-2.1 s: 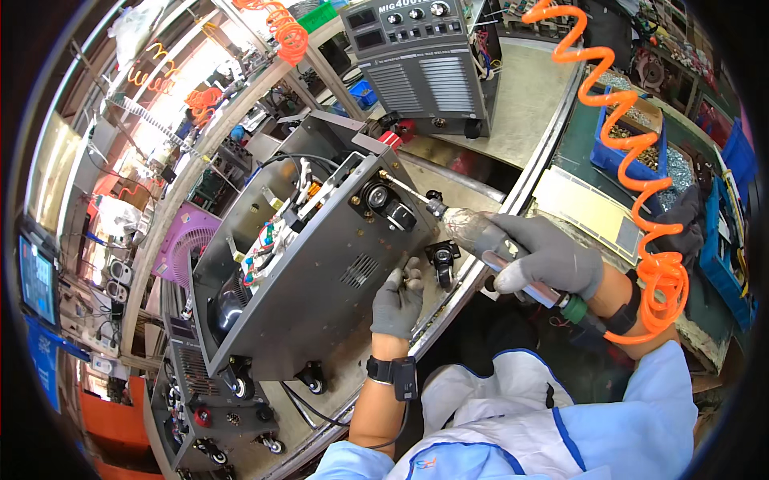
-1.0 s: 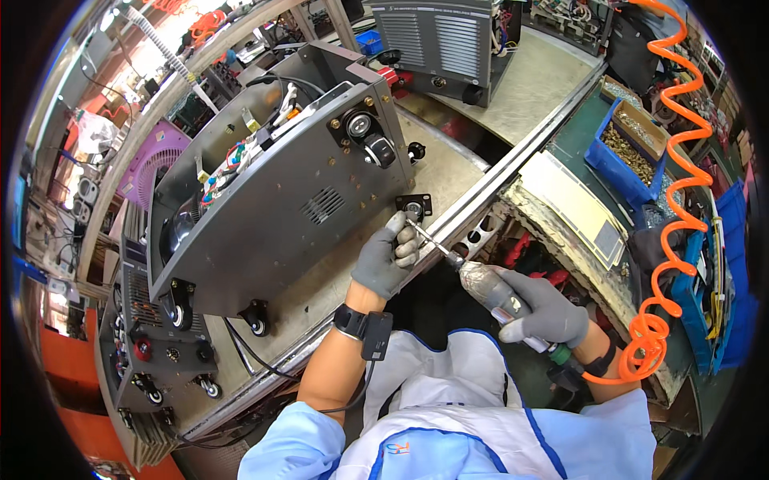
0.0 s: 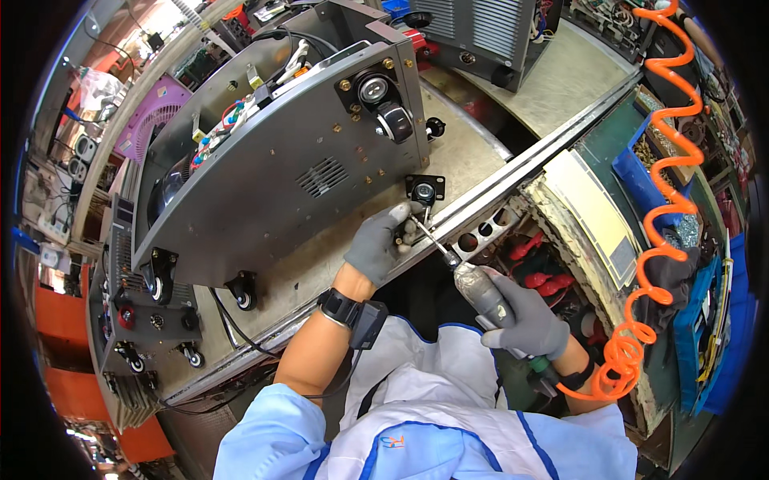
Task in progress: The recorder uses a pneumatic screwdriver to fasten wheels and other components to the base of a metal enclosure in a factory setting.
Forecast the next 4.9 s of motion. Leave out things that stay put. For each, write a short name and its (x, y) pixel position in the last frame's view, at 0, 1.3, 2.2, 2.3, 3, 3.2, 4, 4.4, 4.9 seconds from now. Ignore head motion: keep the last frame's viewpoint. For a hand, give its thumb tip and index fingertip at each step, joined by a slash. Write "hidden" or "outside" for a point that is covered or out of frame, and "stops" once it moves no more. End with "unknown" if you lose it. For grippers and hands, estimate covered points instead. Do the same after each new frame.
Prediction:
pneumatic screwdriver with orange coiled hose: (489, 301) (496, 281) (478, 256) (476, 256) (473, 253) (473, 249) stops
black swivel caster wheel: (424, 192) (425, 198) (417, 194) (417, 195) (409, 194) (408, 190) (399, 187) stops
left hand: (403, 206)/(418, 209) (405, 189)/(409, 170) (388, 192)/(382, 189) (390, 193)/(385, 188) (385, 190)/(374, 187) (383, 197)/(366, 201) (379, 178)/(371, 186) stops
right hand: (488, 343)/(486, 275) (494, 317)/(494, 258) (477, 291)/(474, 231) (476, 291)/(475, 230) (468, 283)/(471, 225) (471, 282)/(475, 224) (473, 279)/(470, 220) (470, 277)/(463, 223) (477, 276)/(461, 229)

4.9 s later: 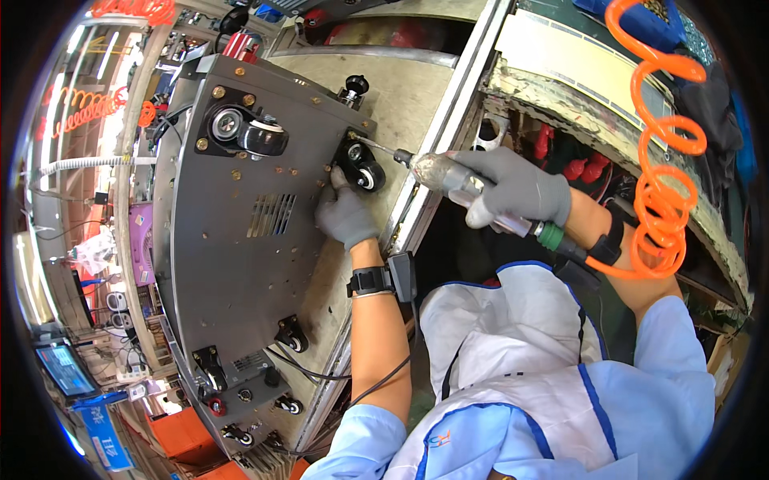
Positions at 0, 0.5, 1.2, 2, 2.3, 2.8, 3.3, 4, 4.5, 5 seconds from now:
pneumatic screwdriver with orange coiled hose: (464, 185) (460, 171) (465, 180) (486, 248) (483, 250) (476, 249) (473, 250) (472, 191) (462, 182) (477, 202)
left hand: (336, 166)/(339, 177) (336, 161)/(342, 171) (338, 179)/(348, 181) (346, 182)/(354, 181) (352, 182)/(356, 179) (349, 184)/(353, 183) (343, 185)/(348, 185) (337, 193)/(354, 192) (335, 201)/(351, 201) (340, 187)/(353, 187)
right hand: (481, 222)/(442, 174) (478, 200)/(442, 165) (474, 222)/(456, 175) (507, 295)/(464, 223) (509, 291)/(475, 216) (500, 290)/(466, 216) (480, 288)/(442, 212) (481, 229)/(465, 157) (486, 210)/(456, 149) (498, 250)/(473, 168)

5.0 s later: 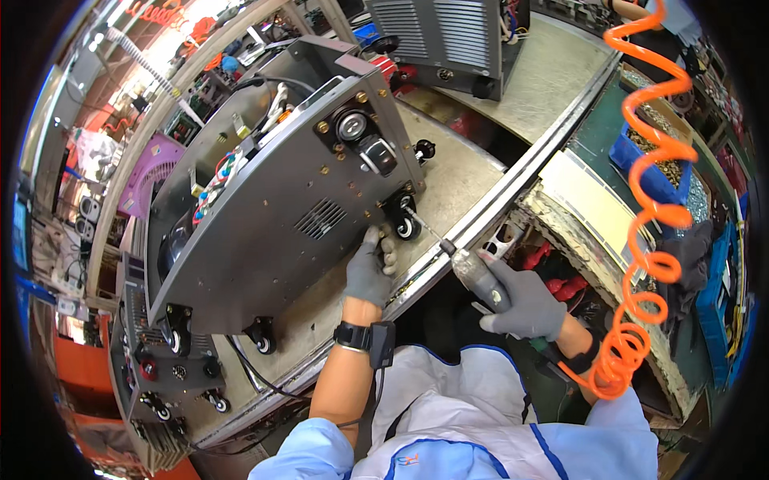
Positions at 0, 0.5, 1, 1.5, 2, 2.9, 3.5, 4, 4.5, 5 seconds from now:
pneumatic screwdriver with orange coiled hose: (483, 283) (473, 301) (473, 302) (457, 284) (436, 272) (537, 351) (586, 389) (592, 390) (587, 347) (506, 366)
left hand: (369, 228)/(379, 233) (387, 223)/(395, 229) (376, 222)/(391, 228) (394, 240)/(402, 237) (363, 230)/(365, 222) (626, 151)/(625, 145) (608, 147)/(602, 139) (630, 137)/(627, 129) (528, 227)/(530, 230) (422, 261)/(428, 276)
right hand: (489, 323)/(487, 257) (482, 341)/(472, 268) (479, 336)/(460, 282) (459, 316)/(458, 254) (444, 309)/(438, 248) (555, 401)/(568, 356) (568, 425)/(581, 375) (575, 422)/(599, 369) (566, 396)/(584, 333) (496, 408)/(495, 341)

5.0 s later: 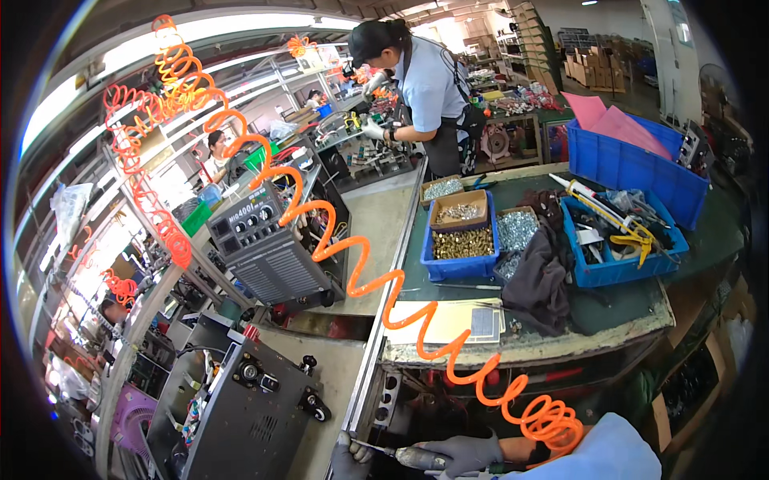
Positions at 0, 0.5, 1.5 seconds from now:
pneumatic screwdriver with orange coiled hose: (430, 460) (418, 479) (409, 434)
left hand: (340, 433)/(350, 439) (332, 458)/(344, 458) (353, 415)/(348, 405)
right hand: outside/(414, 451) outside/(404, 466) (419, 453)/(397, 417)

